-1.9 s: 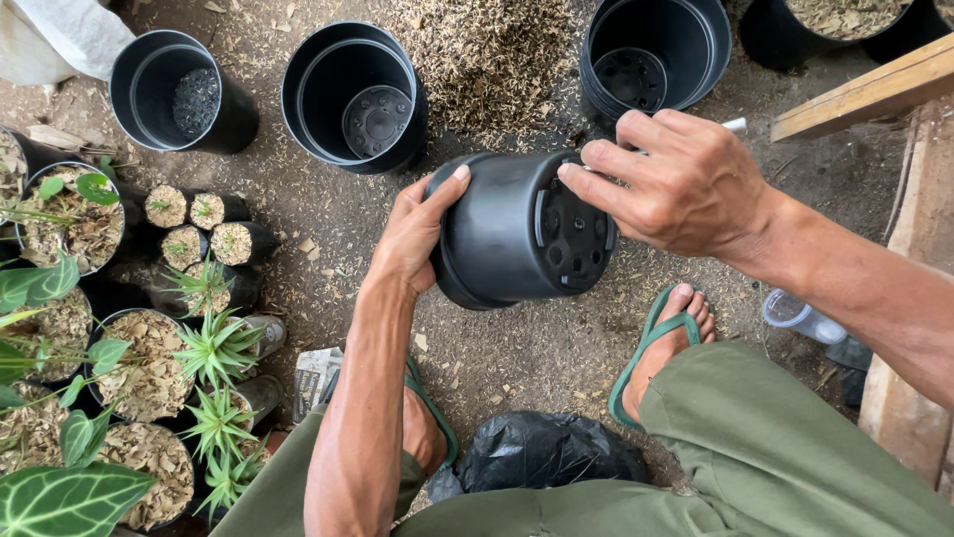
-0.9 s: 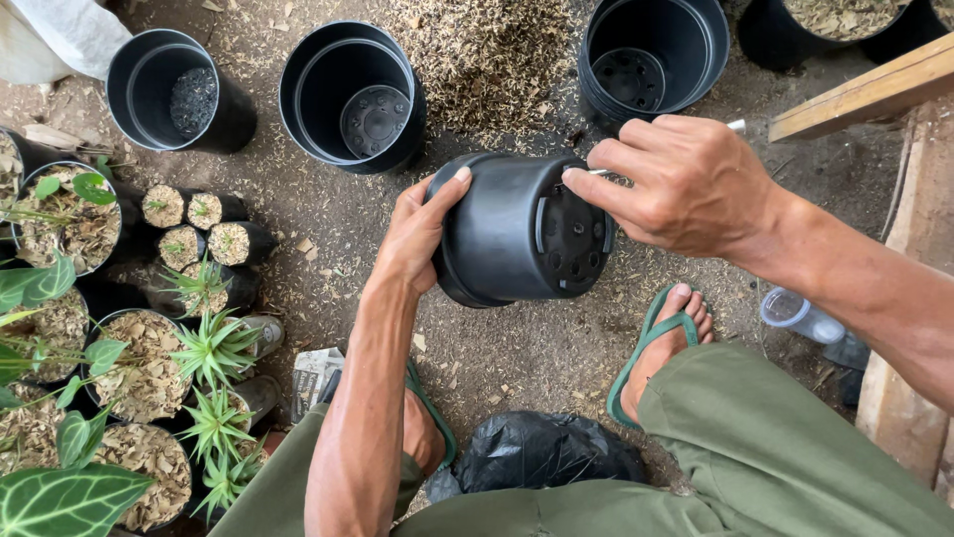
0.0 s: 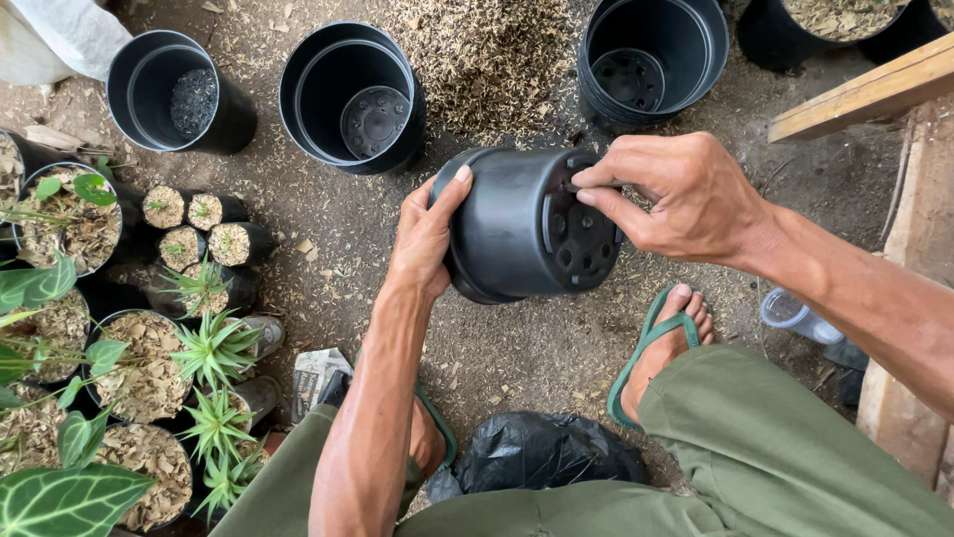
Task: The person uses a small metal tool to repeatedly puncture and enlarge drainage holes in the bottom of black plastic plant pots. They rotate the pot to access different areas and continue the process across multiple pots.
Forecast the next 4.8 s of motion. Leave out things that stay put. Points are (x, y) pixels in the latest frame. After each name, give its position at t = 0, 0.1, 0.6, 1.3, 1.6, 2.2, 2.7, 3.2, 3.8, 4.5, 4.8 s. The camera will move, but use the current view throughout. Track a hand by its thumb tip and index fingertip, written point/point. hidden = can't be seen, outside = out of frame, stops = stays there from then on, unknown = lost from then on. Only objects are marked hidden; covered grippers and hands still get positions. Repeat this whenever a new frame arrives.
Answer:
black plastic plant pot: (522, 222) (521, 218) (523, 216) (516, 195) (503, 184) (485, 180) (477, 202) (476, 202) (476, 204) (495, 213) (497, 215)
thin metal tool with white end: (638, 185) (636, 189) (635, 191) (630, 191) (629, 197) (614, 221) (611, 200) (614, 176) (653, 161) (645, 134) (645, 136)
left hand: (462, 173)/(480, 166) (462, 172)/(478, 164) (461, 174)/(477, 165) (459, 183)/(468, 172) (461, 190)/(460, 182) (463, 217)/(454, 201) (429, 189)/(432, 179) (410, 182)/(428, 167) (402, 172)/(425, 163) (427, 164)/(448, 160) (433, 164)/(450, 163)
right hand: (586, 199)/(587, 183) (585, 201)/(584, 186) (586, 197)/(584, 179) (582, 184)/(585, 171) (586, 190)/(582, 183) (574, 204)/(575, 223) (582, 191)/(583, 201) (578, 179)/(577, 171) (589, 169)/(581, 147) (576, 169)/(579, 158) (582, 162)/(579, 160)

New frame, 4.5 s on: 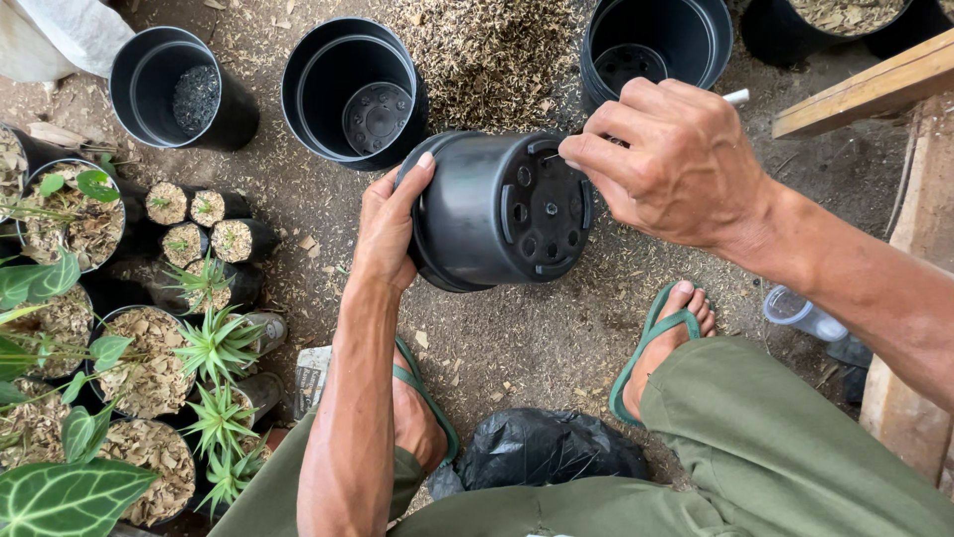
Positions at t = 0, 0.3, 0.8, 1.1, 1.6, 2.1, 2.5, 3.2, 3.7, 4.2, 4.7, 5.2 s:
black plastic plant pot: (495, 209) (497, 211) (494, 209) (499, 211) (506, 208) (494, 183) (488, 180) (498, 225) (498, 218) (498, 218) (499, 217) (491, 218)
thin metal tool with white end: (644, 128) (644, 130) (652, 134) (651, 138) (632, 166) (625, 174) (608, 207) (646, 162) stops
left hand: (427, 160)/(448, 156) (433, 160)/(450, 159) (432, 161)/(447, 153) (433, 165)/(449, 157) (437, 166)/(450, 157) (442, 182)/(442, 169) (454, 200)/(452, 191) (428, 181)/(451, 181) (426, 174)/(449, 171) (428, 174)/(450, 172) (428, 173)/(449, 170) (430, 175)/(442, 169)
right hand: (575, 163)/(578, 153) (581, 156)/(578, 155) (585, 167)/(583, 161) (583, 177)/(588, 162) (587, 175)/(587, 163) (585, 172)/(582, 180) (578, 181)/(579, 196) (583, 182)/(589, 169) (586, 181)/(591, 169) (585, 179)/(590, 167) (585, 180)/(590, 168) (604, 180)/(599, 176)

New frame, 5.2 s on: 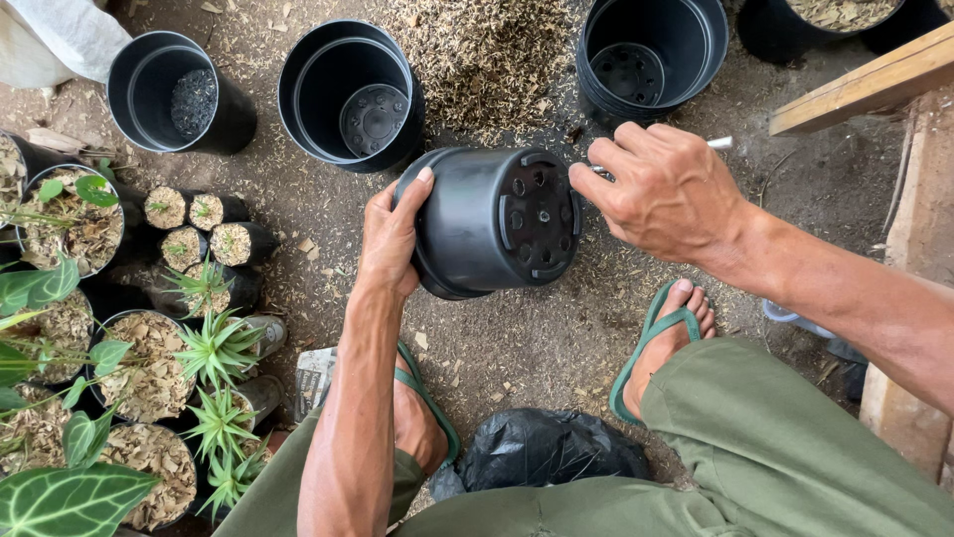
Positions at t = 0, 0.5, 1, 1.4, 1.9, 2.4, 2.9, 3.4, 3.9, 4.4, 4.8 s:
black plastic plant pot: (487, 219) (490, 225) (492, 228) (495, 229) (492, 221) (492, 212) (512, 194) (507, 211) (500, 202) (485, 188) (477, 207)
thin metal tool with white end: (645, 160) (635, 168) (640, 167) (645, 163) (630, 182) (624, 187) (635, 180) (619, 206) (607, 217) (603, 231) (602, 223)
left hand: (426, 176)/(439, 171) (431, 175)/(445, 174) (434, 179)/(448, 179) (429, 179)/(446, 177) (421, 175)/(438, 170) (416, 178)/(432, 168) (453, 227)/(462, 196) (453, 197)/(472, 194) (456, 209)/(470, 203) (470, 227)/(474, 223) (448, 208)/(453, 211)
right hand: (599, 179)/(594, 175) (591, 193)/(594, 192) (589, 202)/(581, 192) (601, 200)/(593, 192) (590, 201)/(590, 187) (583, 190)/(582, 176) (594, 183)/(590, 168) (574, 212)/(572, 197) (569, 213)/(568, 208) (561, 214)/(560, 226) (563, 210)/(567, 219)

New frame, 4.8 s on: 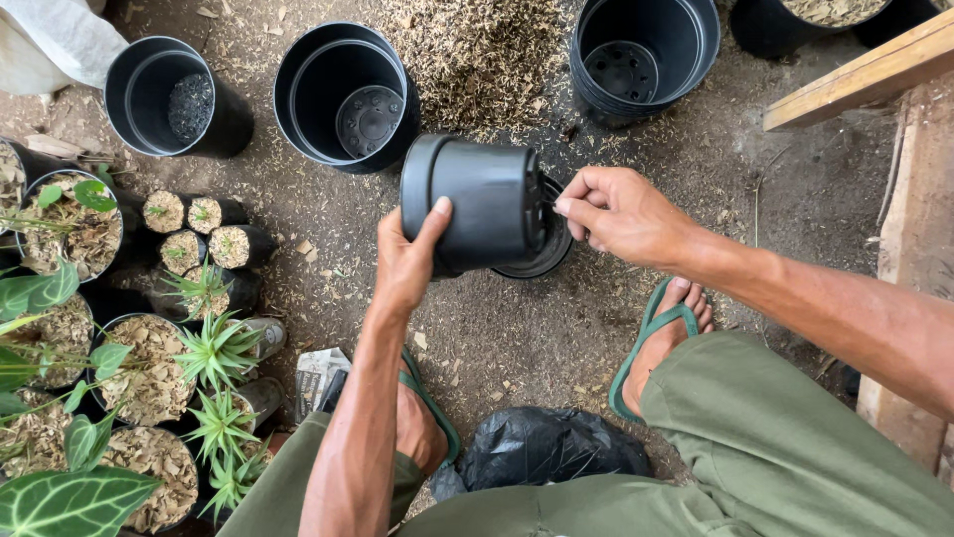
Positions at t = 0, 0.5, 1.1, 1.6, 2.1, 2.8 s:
black plastic plant pot: (474, 204) (479, 213) (466, 211) (498, 219) (492, 219) (491, 215)
thin metal tool with white end: (599, 219) (578, 195) (610, 171) (640, 143) (644, 146) (621, 171)
left hand: (445, 206)/(451, 209) (435, 195)/(442, 188) (389, 169)/(415, 170) (424, 164)/(449, 168) (425, 165)/(445, 171) (425, 163)/(442, 163)
right hand: (559, 207)/(564, 216) (542, 199)/(551, 189) (582, 178)/(569, 153) (568, 175)/(566, 161) (584, 176)/(567, 158) (575, 191)/(570, 176)

